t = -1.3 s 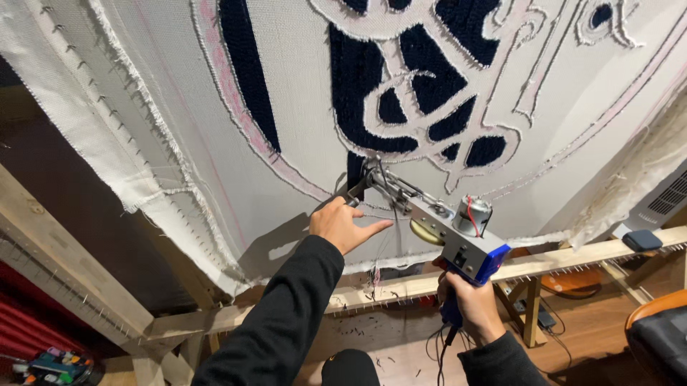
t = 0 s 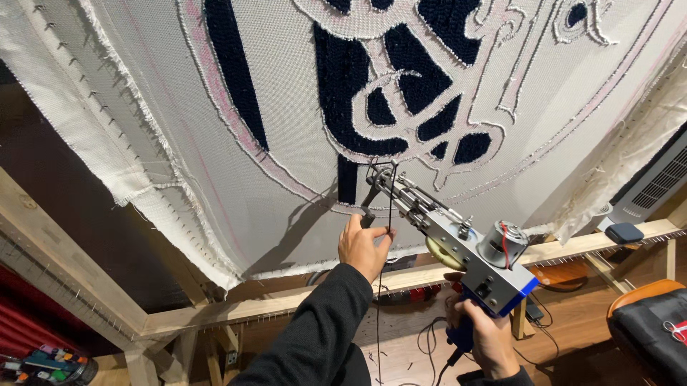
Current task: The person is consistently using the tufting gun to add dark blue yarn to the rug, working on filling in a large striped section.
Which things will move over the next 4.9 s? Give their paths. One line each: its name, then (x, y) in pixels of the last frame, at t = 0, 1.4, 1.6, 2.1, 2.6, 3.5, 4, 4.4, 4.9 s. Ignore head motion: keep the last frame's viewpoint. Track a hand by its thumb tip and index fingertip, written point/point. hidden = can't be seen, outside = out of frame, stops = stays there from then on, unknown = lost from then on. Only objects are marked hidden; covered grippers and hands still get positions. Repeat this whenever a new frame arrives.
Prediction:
silver and blue tufting gun: (462, 247) (436, 273) (434, 272) (429, 263) (417, 242) (423, 234) (425, 225) (431, 225) (451, 249)
left hand: (393, 238)/(387, 236) (387, 287)/(370, 270) (386, 286)/(369, 269) (383, 278)/(367, 263) (375, 257)/(352, 239) (378, 246)/(353, 227) (378, 236)/(353, 217) (385, 235)/(361, 219) (393, 249)/(389, 247)
right hand: (460, 304)/(461, 318) (441, 327)/(440, 330) (440, 324)/(431, 311) (435, 314)/(437, 320) (422, 288)/(416, 287) (431, 283)/(430, 271) (431, 275)/(432, 282) (438, 277)/(439, 272) (461, 301)/(461, 297)

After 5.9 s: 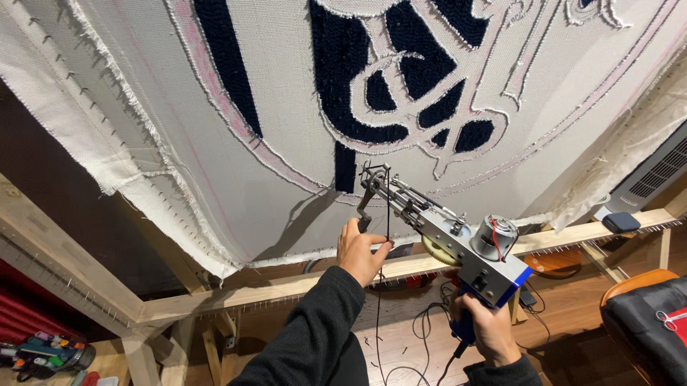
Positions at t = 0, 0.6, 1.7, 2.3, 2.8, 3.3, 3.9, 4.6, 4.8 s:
silver and blue tufting gun: (454, 242) (445, 234) (425, 207) (428, 202) (440, 212) (469, 239) (455, 262) (473, 288) (479, 298)
left hand: (390, 249)/(387, 246) (384, 247)/(380, 242) (378, 214)/(356, 202) (379, 204)/(356, 194) (380, 211)/(377, 209) (396, 232)/(392, 228) (396, 257)/(389, 252) (361, 197)/(358, 195) (360, 171)/(357, 162)
right hand: (460, 300)/(460, 310) (452, 290)/(454, 298) (432, 258)/(432, 252) (435, 254)/(439, 245) (444, 267)/(446, 281) (469, 299)/(471, 308) (459, 318)/(453, 312) (474, 348)/(466, 326) (477, 359)/(469, 333)

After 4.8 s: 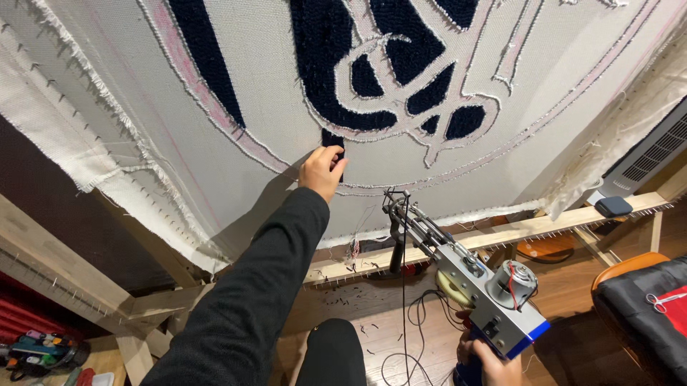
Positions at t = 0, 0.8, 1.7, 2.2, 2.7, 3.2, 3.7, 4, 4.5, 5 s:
silver and blue tufting gun: (470, 287) (474, 292) (465, 292) (458, 276) (445, 256) (431, 247) (431, 246) (428, 240) (411, 221) (413, 216)
left hand: (348, 161)/(346, 153) (344, 184)/(344, 184) (346, 164)/(339, 170) (358, 214)/(358, 219) (380, 258)/(358, 245) (370, 255)/(347, 245) (369, 254)/(347, 244) (367, 249)/(345, 239) (346, 227)/(334, 234) (333, 222)/(325, 232)
right hand: (468, 349)/(460, 323) (469, 356)/(464, 333) (465, 361)/(465, 330) (459, 340)/(456, 325) (448, 318)/(441, 302) (435, 307)/(427, 295) (436, 305)/(427, 297) (431, 302)/(431, 300) (420, 272)/(417, 273) (425, 265)/(425, 260)

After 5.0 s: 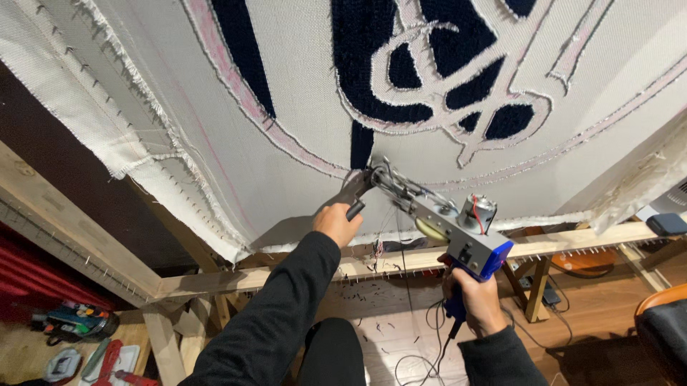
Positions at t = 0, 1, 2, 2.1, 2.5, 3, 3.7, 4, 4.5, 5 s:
silver and blue tufting gun: (444, 223) (453, 216) (463, 201) (466, 201) (473, 206) (507, 248) (549, 283) (551, 282) (548, 285) (544, 286)
left hand: (358, 222)/(349, 232) (358, 210)/(345, 219) (363, 195)/(350, 206) (363, 195)/(352, 205) (367, 199)/(355, 212) (427, 243)/(430, 242) (383, 146)/(381, 145) (403, 181)/(389, 175) (379, 142)/(377, 142) (372, 167)/(374, 166)
right hand: (454, 277)/(455, 272) (460, 272)/(458, 267) (468, 262)/(471, 269) (466, 264)/(472, 276) (476, 270)/(482, 282) (508, 323)/(513, 330) (541, 355)/(534, 336) (547, 360)/(532, 328) (545, 364)/(529, 329) (539, 365)/(522, 333)

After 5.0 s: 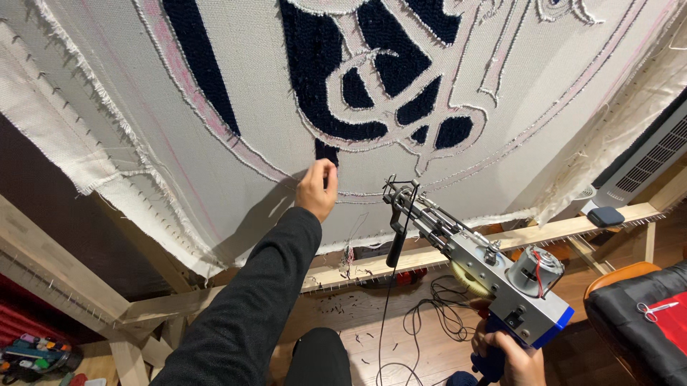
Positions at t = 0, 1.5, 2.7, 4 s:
silver and blue tufting gun: (487, 270) (460, 250) (431, 223) (400, 198)
left hand: (332, 174)/(335, 173) (378, 258)/(378, 252) (352, 228)/(351, 226) (330, 191)/(320, 206)
right hand: (487, 340)/(474, 314) (465, 324)/(461, 308) (434, 287)/(433, 278) (406, 251)/(406, 259)

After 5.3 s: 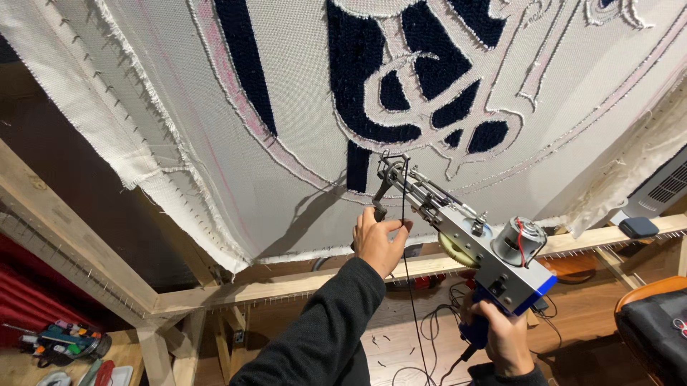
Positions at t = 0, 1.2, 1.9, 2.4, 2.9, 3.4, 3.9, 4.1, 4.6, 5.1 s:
silver and blue tufting gun: (478, 241) (443, 265) (439, 256) (429, 235) (430, 232) (433, 225) (431, 226) (419, 221) (410, 223) (412, 219)
left hand: (408, 230)/(404, 230) (393, 256)/(382, 253) (388, 248)/(378, 244) (373, 236)/(362, 242) (373, 230)/(352, 239) (372, 220)/(349, 231) (381, 224)/(357, 232) (374, 221)/(350, 227) (370, 219)/(335, 219) (371, 214)/(332, 210)
right hand: (472, 308)/(462, 284) (448, 319)/(446, 311) (440, 311)/(444, 314) (432, 285)/(435, 288) (436, 281)/(437, 281) (438, 276)/(435, 266) (432, 275)/(436, 274) (421, 277)/(430, 262) (412, 279)/(417, 280) (414, 276)/(417, 275)

